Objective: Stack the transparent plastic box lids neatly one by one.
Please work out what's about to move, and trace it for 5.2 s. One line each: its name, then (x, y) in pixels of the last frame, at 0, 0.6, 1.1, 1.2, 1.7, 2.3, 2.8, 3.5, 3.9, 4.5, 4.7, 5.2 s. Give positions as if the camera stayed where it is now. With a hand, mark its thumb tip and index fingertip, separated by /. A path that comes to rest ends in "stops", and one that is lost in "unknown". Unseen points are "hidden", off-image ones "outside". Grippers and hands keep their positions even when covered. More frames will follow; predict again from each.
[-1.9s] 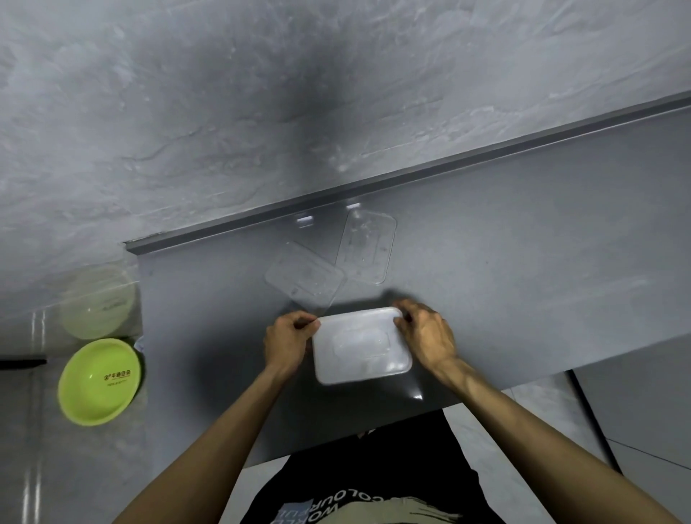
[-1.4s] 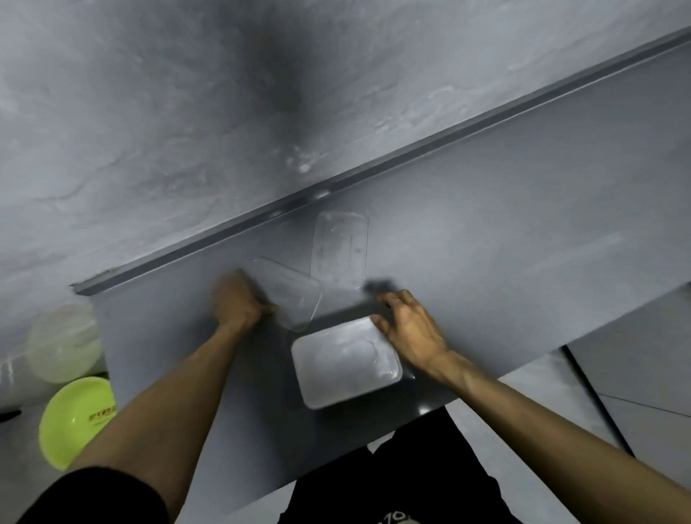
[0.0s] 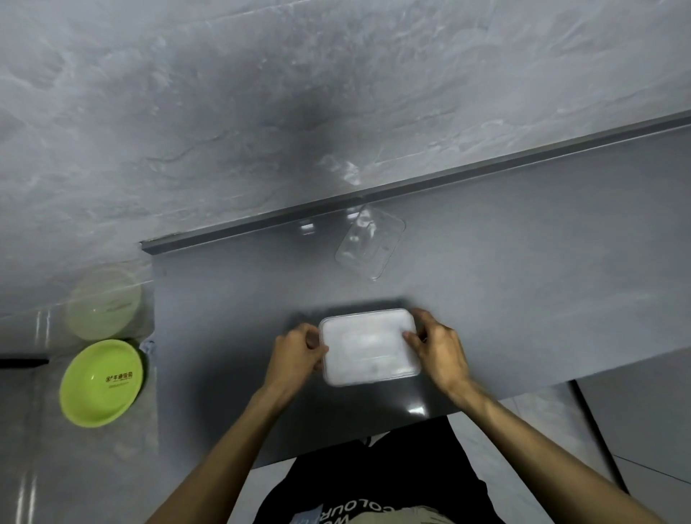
transparent plastic lid: (370, 243) (370, 243) (370, 243) (370, 243) (380, 237) (384, 244) (363, 285) (370, 331) (371, 347) hidden hidden hidden
left hand: (324, 346)/(322, 338) (328, 341)/(330, 321) (341, 283)/(328, 271) (358, 266)/(334, 247) (379, 271)/(343, 237) (354, 261)/(355, 261) (322, 263)/(337, 288) (335, 331)/(336, 322) (326, 337)/(325, 320) (329, 337)/(329, 316) (334, 343)/(325, 316) (314, 372)/(306, 341)
right hand: (405, 333)/(411, 312) (413, 328)/(416, 306) (418, 311)/(423, 291) (427, 301)/(433, 285) (464, 295)/(461, 281) (413, 273)/(413, 270) (389, 283)/(382, 281) (402, 320)/(409, 306) (402, 335)/(409, 311) (405, 331)/(413, 305) (399, 341)/(415, 308) (379, 376)/(389, 331)

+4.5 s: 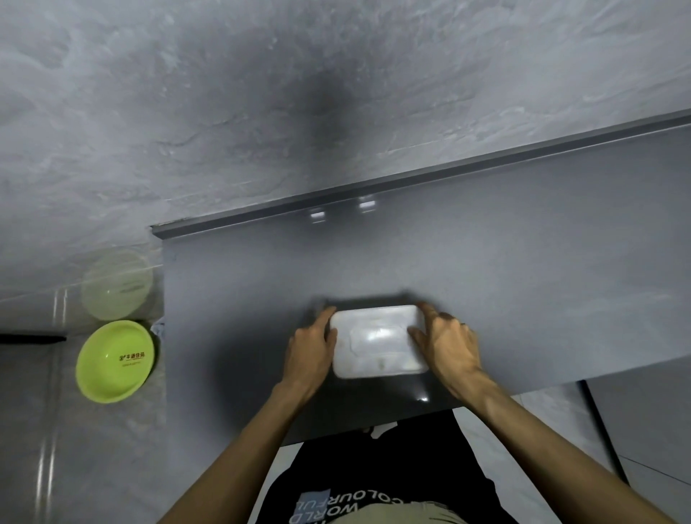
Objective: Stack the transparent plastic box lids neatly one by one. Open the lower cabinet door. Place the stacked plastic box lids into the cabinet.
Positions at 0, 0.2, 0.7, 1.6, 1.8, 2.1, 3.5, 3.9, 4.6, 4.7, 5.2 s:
stack of plastic lids: (379, 341) (379, 341) (379, 341) (379, 341) (379, 341) (379, 341) (379, 341) (355, 360) (348, 426) (347, 457) (339, 459)
gray cabinet door: hidden hidden hidden hidden (317, 467) (311, 459) (234, 511) stops
left hand: (335, 328)/(336, 307) (339, 333)/(332, 306) (319, 361)/(312, 331) (315, 465)/(324, 463) (327, 462)/(330, 459) (326, 450)/(318, 448) outside/(234, 508) (312, 403)/(319, 400) (303, 485)/(304, 468) (301, 513)/(301, 498) (284, 485)/(291, 482)
right hand: (412, 324)/(421, 298) (406, 334)/(423, 302) (384, 368)/(396, 324) (433, 440)/(432, 425) (434, 489)/(427, 478) (435, 504)/(426, 497) (385, 509)/(384, 500) (395, 390)/(400, 382) (380, 475)/(376, 457) (375, 504)/(368, 480) (361, 480)/(356, 471)

